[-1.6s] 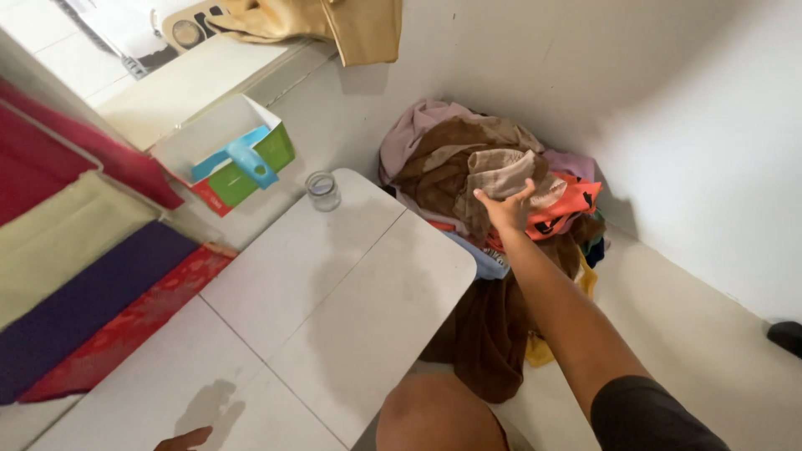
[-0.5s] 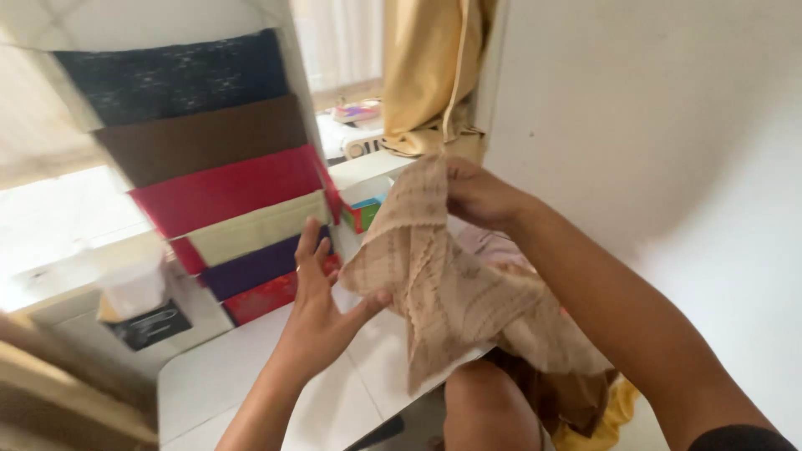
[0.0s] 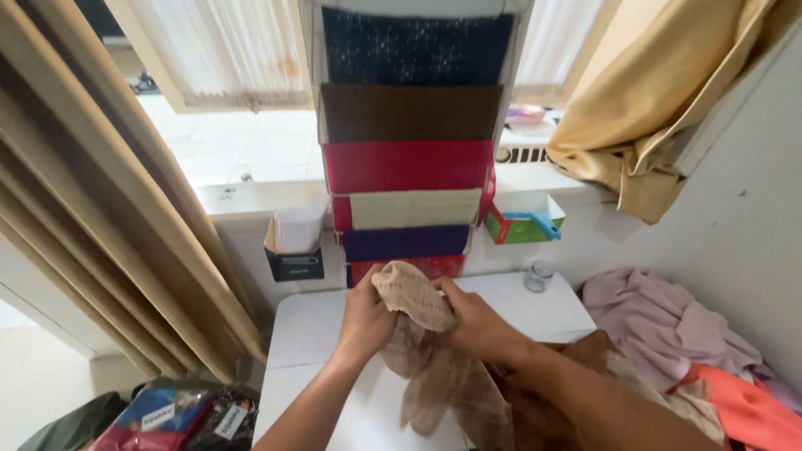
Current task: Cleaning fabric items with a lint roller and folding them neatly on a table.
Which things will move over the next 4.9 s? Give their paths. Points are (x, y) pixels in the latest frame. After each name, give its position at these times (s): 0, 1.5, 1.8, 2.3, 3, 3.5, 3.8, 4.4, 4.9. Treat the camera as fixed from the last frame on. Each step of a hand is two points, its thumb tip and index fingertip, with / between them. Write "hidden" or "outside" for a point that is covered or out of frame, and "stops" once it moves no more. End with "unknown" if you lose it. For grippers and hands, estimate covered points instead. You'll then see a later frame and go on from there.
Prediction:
beige and brown patterned scarf: (464, 370) (463, 351) (465, 348) (456, 367) (470, 352) (476, 350) (475, 350) (474, 359) (476, 361)
left hand: (400, 286)/(405, 275) (317, 323)/(327, 300) (300, 300)/(308, 296) (292, 354)/(288, 336) (425, 287)/(440, 298) (444, 302)/(443, 289) (435, 279)/(444, 292) (446, 298)/(435, 293) (454, 305)/(451, 297)
right hand: (416, 345)/(427, 293) (516, 283)/(495, 268) (524, 284)/(517, 267) (487, 291)/(484, 282) (463, 290)/(453, 263) (466, 296)/(455, 270) (468, 298)/(458, 271) (463, 307)/(459, 295) (459, 303)/(456, 267)

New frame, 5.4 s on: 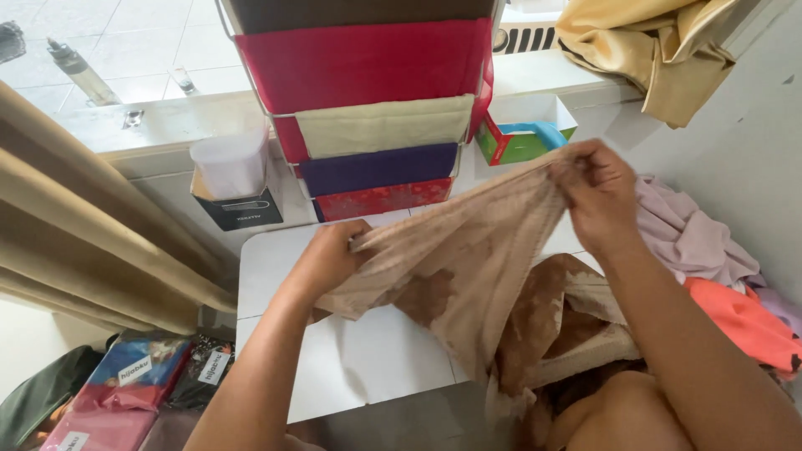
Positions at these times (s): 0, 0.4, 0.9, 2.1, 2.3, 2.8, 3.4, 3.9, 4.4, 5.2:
beige and brown patterned scarf: (482, 276) (500, 275) (497, 298) (464, 289) (459, 284) (459, 282) (464, 287) (475, 284) (452, 299) (436, 304)
left hand: (369, 254)/(372, 243) (286, 275)/(293, 264) (260, 318)/(255, 321) (118, 315)/(116, 274) (135, 304)/(124, 285) (173, 316)/(168, 327) (183, 295)/(178, 298) (205, 308)/(202, 299) (234, 264)/(192, 238) (319, 211)/(330, 210)
right hand: (555, 168)/(566, 161) (664, 141)/(679, 133) (626, 161)/(627, 154) (539, 176)/(544, 175) (531, 169)/(533, 176) (535, 169)/(534, 165) (564, 159)/(574, 163) (594, 156)/(606, 157) (482, 212)/(489, 198) (427, 270)/(418, 250)

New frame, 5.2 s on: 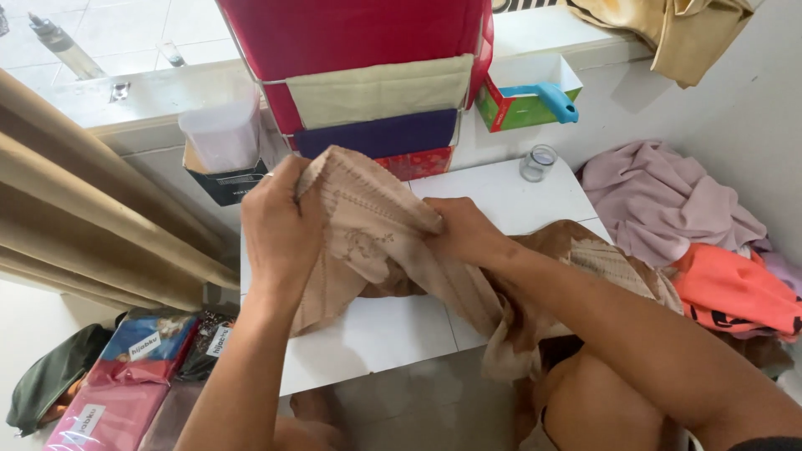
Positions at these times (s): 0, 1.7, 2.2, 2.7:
beige and brown patterned scarf: (432, 269) (316, 304) (352, 268) (421, 291)
right hand: (424, 237)/(414, 218) (595, 208)/(593, 192) (671, 166)/(660, 155) (683, 206)/(653, 184)

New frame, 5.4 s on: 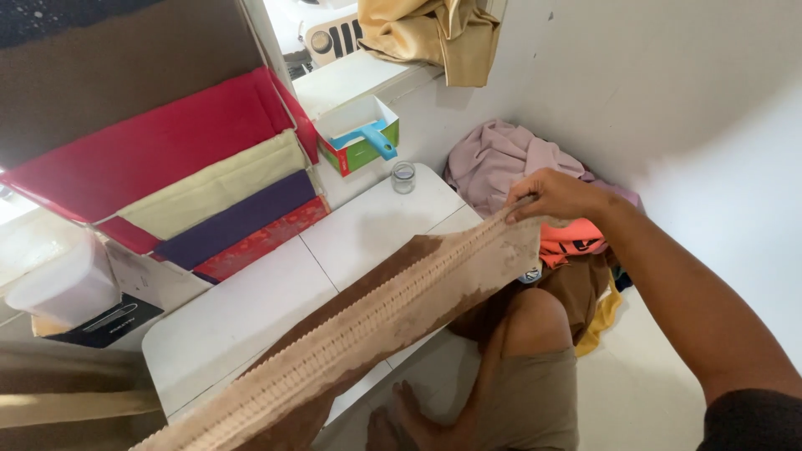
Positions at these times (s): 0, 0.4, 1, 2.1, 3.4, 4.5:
beige and brown patterned scarf: (351, 332) (338, 363) (336, 373) (345, 367) (341, 381) (342, 336)
right hand: (515, 222)/(511, 215) (434, 270)/(434, 256) (425, 292)/(414, 287) (437, 343)/(432, 342) (400, 329)/(387, 284) (555, 126)/(556, 128)

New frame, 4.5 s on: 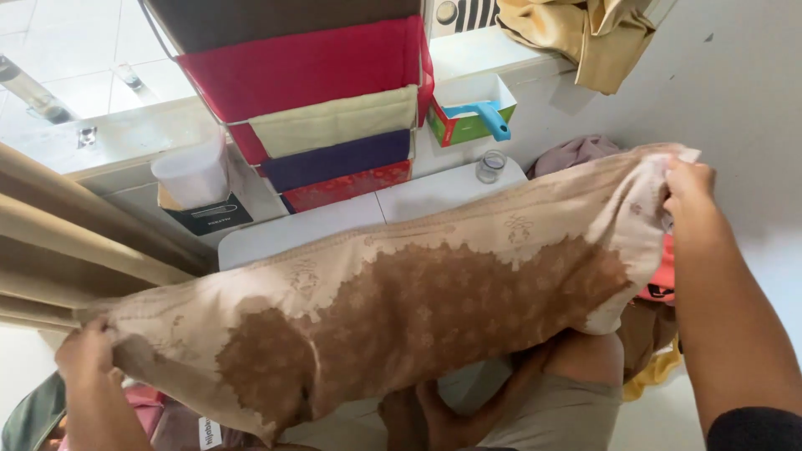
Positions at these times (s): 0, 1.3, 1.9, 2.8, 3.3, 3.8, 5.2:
beige and brown patterned scarf: (395, 301) (381, 321) (386, 318) (381, 333) (368, 377) (354, 333) (347, 344)
left hand: (100, 320)/(103, 324) (352, 329)/(357, 343) (366, 343)/(369, 342) (370, 396)/(364, 387) unknown
right hand: (671, 158)/(670, 161) (387, 329)/(391, 326) (371, 345)/(373, 339) (371, 298)/(390, 306) (424, 245)/(435, 247) (591, 257)/(593, 239) (579, 318)/(581, 314)

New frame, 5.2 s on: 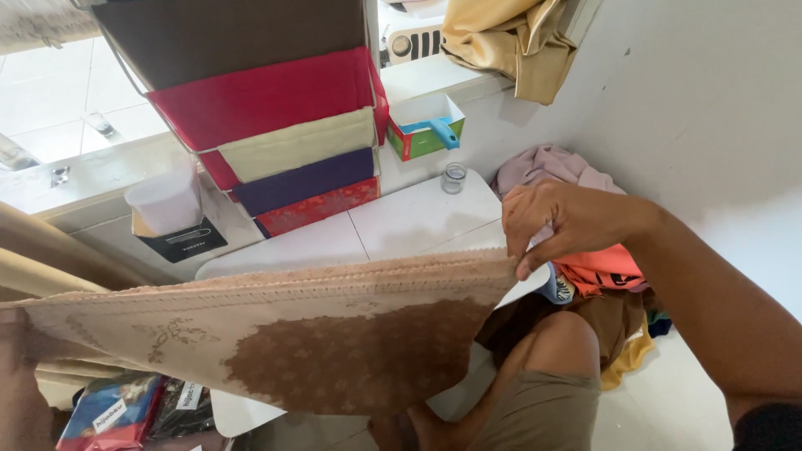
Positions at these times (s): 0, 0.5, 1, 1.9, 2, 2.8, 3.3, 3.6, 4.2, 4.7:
beige and brown patterned scarf: (326, 336) (333, 346) (364, 335) (356, 298) (352, 299) (356, 310) (356, 303) (359, 299) (354, 298) (361, 292)
left hand: (2, 319)/(11, 305) outside/(10, 313) (91, 398)/(110, 387) (193, 281)/(187, 277) (193, 284)/(171, 273) (301, 298)/(281, 280) (305, 278)/(281, 254) (304, 272)/(278, 250) (282, 424)/(254, 449) (304, 405)/(292, 413)
right hand: (519, 279)/(520, 275) (510, 277)/(524, 259) (556, 252)/(546, 227) (450, 182)/(449, 165) (437, 189)/(442, 161) (390, 248)/(398, 219) (383, 244)/(387, 212) (390, 235)/(388, 205) (485, 300)/(508, 295) (492, 343)/(507, 302)

